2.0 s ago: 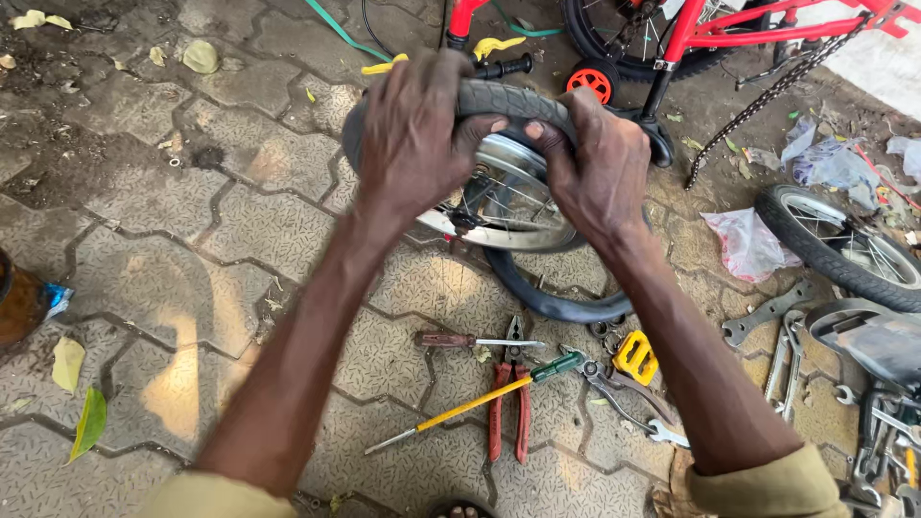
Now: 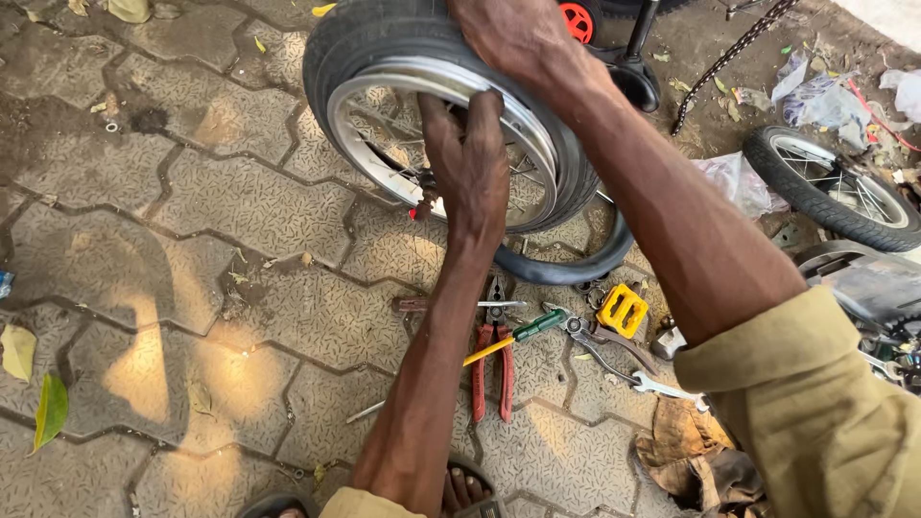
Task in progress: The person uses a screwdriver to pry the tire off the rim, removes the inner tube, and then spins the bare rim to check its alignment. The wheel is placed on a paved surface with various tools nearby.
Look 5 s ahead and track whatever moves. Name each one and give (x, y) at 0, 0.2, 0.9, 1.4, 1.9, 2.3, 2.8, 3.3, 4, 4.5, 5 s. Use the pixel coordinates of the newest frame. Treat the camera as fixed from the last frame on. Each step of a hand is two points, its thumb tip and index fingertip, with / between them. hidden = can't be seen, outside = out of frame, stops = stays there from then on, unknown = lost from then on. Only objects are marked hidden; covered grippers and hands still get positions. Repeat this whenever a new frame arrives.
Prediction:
silver spoked wheel rim: (443, 147) (445, 142) (372, 223) (383, 217) (378, 219) (382, 206) (403, 177) (393, 176) (433, 170) (430, 165) (410, 171)
black rubber tire: (449, 118) (445, 108) (561, 180) (607, 174) hidden hidden hidden hidden hidden hidden hidden
black inner tube: (558, 219) (558, 219) (553, 204) (598, 186) hidden hidden hidden hidden hidden hidden hidden
left hand: (490, 98)/(469, 74) (497, 110)/(483, 92) (312, 208)/(309, 209) (317, 208)/(316, 211) (315, 209)/(311, 212) (327, 204)/(315, 195) (413, 115)/(363, 101) (405, 112)/(334, 80) (473, 125)/(428, 106) (467, 125)/(416, 96) (440, 115)/(393, 99)
right hand: (480, 17)/outside (521, 26)/(535, 4) (626, 159)/(662, 162) (689, 190)/(712, 184) (802, 215)/(812, 210) (659, 149)/(662, 130) (451, 208)/(449, 185) (484, 185)/(475, 192) (471, 190)/(466, 180) (461, 194)/(473, 187) (502, 161)/(504, 146)

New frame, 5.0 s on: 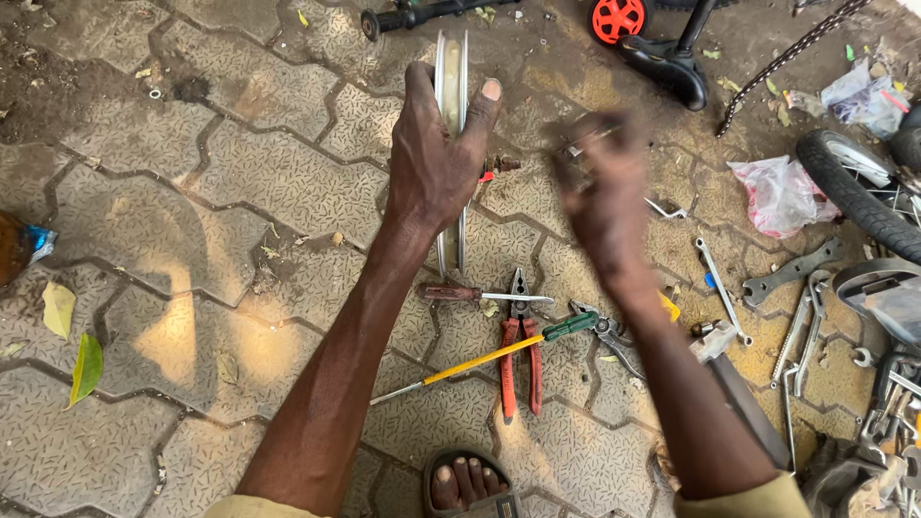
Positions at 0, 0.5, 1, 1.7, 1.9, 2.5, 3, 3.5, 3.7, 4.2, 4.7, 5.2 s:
silver spoked wheel rim: (452, 155) (472, 152) (460, 145) (477, 149) (481, 145) (477, 157) (476, 158) (495, 162) (486, 168) (488, 173) (475, 173) (512, 166)
left hand: (488, 100)/(439, 81) (514, 94)/(451, 67) (496, 59)/(433, 47) (510, 71)/(470, 73) (493, 66)/(475, 73) (481, 88)/(479, 89) (471, 85)/(474, 81) (511, 103)/(509, 111) (501, 106)/(503, 121) (482, 100)/(493, 109) (473, 93)/(485, 114) (445, 136)/(451, 126)
right hand: (548, 150)/(551, 135) (495, 171)/(508, 158) (524, 194)/(534, 193) (510, 173)/(509, 167) (519, 168)/(521, 162) (647, 86)/(636, 95) (503, 172)/(503, 166) (524, 169)/(524, 172) (602, 118)/(591, 123) (509, 194)/(506, 186) (590, 136)/(584, 132) (538, 179)/(531, 165)

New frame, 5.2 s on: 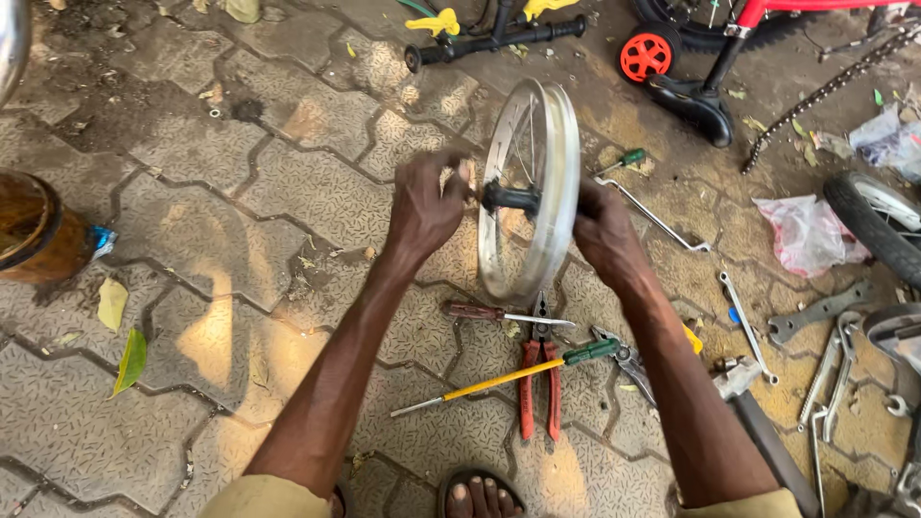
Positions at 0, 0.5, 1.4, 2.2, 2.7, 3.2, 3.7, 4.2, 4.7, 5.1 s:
silver spoked wheel rim: (528, 196) (521, 197) (504, 203) (469, 209) (492, 202) (506, 205) (512, 196) (493, 188) (478, 195) (471, 212)
left hand: (467, 166)/(473, 157) (464, 214)/(470, 202) (442, 206)/(446, 206) (366, 114)/(353, 95) (446, 201)/(448, 219) (462, 192)/(460, 211) (533, 189)/(511, 143) (511, 170)/(490, 140) (441, 171)/(456, 178) (445, 175)/(447, 187)
right hand: (552, 209)/(546, 196) (553, 212)/(543, 200) (538, 207)/(529, 206) (516, 196)/(512, 191) (525, 208)/(520, 198) (541, 223)/(529, 215) (587, 157)/(575, 154) (510, 244)/(524, 217) (508, 229)/(510, 219) (515, 241)/(510, 239)

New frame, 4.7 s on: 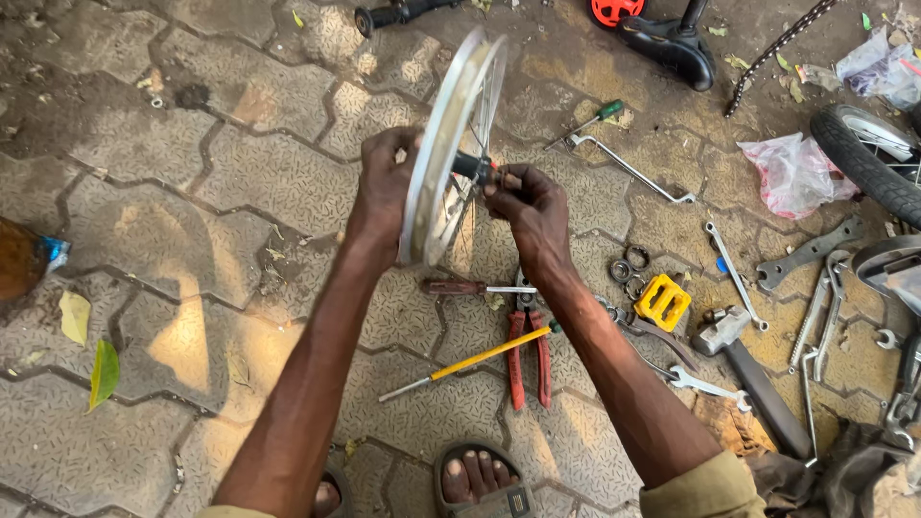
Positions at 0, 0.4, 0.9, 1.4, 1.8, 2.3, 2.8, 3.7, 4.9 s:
silver spoked wheel rim: (452, 152) (447, 171) (465, 171) (477, 167) (470, 152) (452, 143) (458, 144) (454, 155) (460, 154)
left hand: (408, 129)/(427, 135) (414, 133)/(419, 146) (439, 128)/(426, 149) (422, 129)/(422, 151) (402, 120)/(424, 156) (397, 121)/(413, 162) (396, 132)/(416, 161) (400, 125)/(405, 178) (418, 148)/(420, 162)
right hand: (488, 187)/(490, 176) (497, 199)/(492, 197) (521, 187)/(514, 175) (500, 179)/(511, 182) (512, 181)/(519, 180) (499, 165)/(496, 162) (501, 155)/(507, 159) (490, 161)/(491, 156) (616, 131)/(609, 122)

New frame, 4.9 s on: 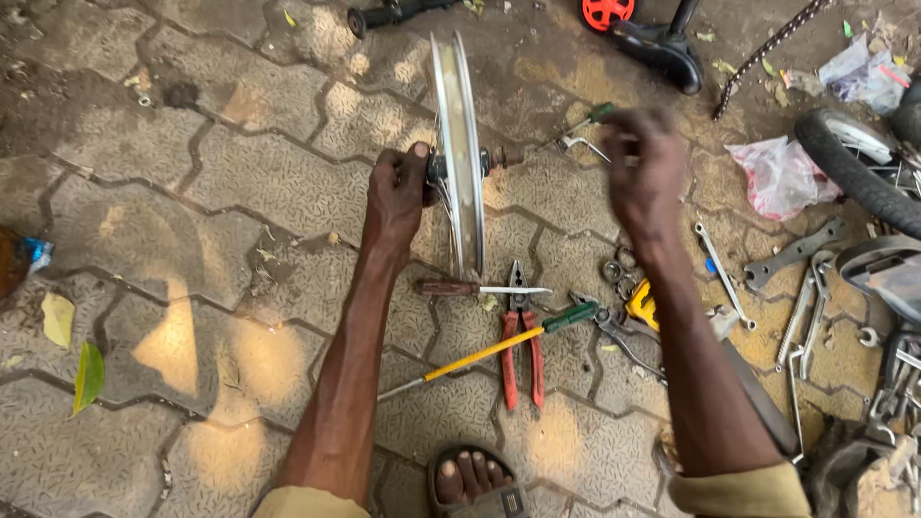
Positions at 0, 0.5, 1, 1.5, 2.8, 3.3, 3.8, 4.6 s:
silver spoked wheel rim: (459, 158) (472, 155) (451, 153) (482, 163) (492, 163) (487, 164) (481, 175) (487, 175)
left hand: (417, 153)/(420, 166) (438, 156)/(429, 156) (430, 162)/(422, 154) (447, 159)/(438, 156) (436, 158)/(433, 189) (438, 153)/(435, 171) (429, 138)/(434, 180) (438, 137)/(427, 185)
right hand: (611, 135)/(604, 127) (513, 162)/(517, 164) (654, 103)/(649, 113) (513, 175)/(510, 160) (530, 170)/(525, 166) (528, 166)/(526, 166) (598, 175)/(588, 170) (530, 175)/(526, 185)

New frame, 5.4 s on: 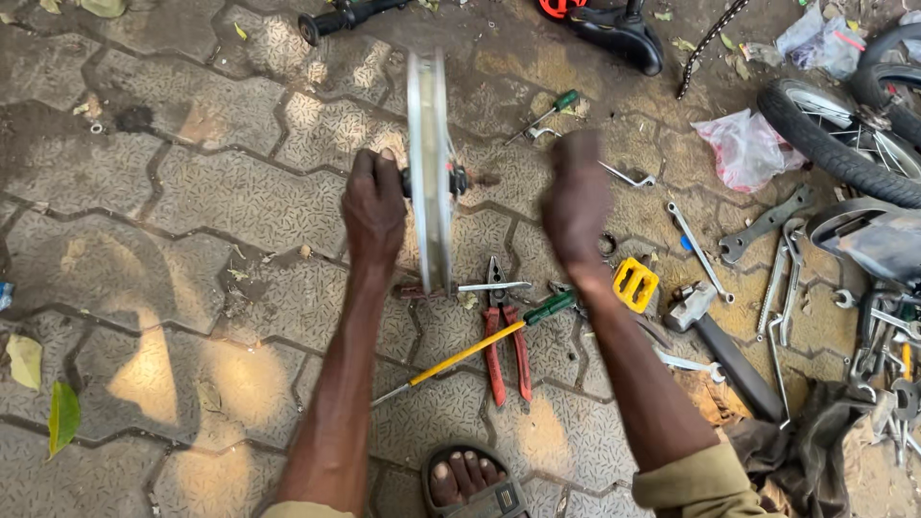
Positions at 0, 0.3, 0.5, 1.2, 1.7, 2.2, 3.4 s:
silver spoked wheel rim: (430, 173) (422, 167) (424, 169) (403, 152) (392, 143) (485, 145) (527, 156)
brown-handled screwdriver: (458, 289) (458, 289) (458, 289) (447, 283) (519, 334) (536, 282) hidden
red-handled pliers: (504, 331) (504, 331) (504, 331) (501, 330) (552, 361) (570, 349) (570, 349)
long yellow screwdriver with green handle: (468, 354) (468, 354) (468, 354) (463, 348) (521, 365) (540, 368) (540, 368)
left hand: (378, 153)/(392, 174) (375, 152)/(387, 177) (380, 149)/(390, 176) (385, 114)/(365, 125) (383, 104)/(367, 100) (433, 129)/(446, 151) (470, 146)/(472, 171)
right hand: (570, 167)/(554, 147) (573, 167)/(569, 171) (479, 181)/(473, 160) (456, 343)/(446, 276) (524, 300)/(521, 302) (518, 172)/(511, 154) (563, 158)/(549, 163)

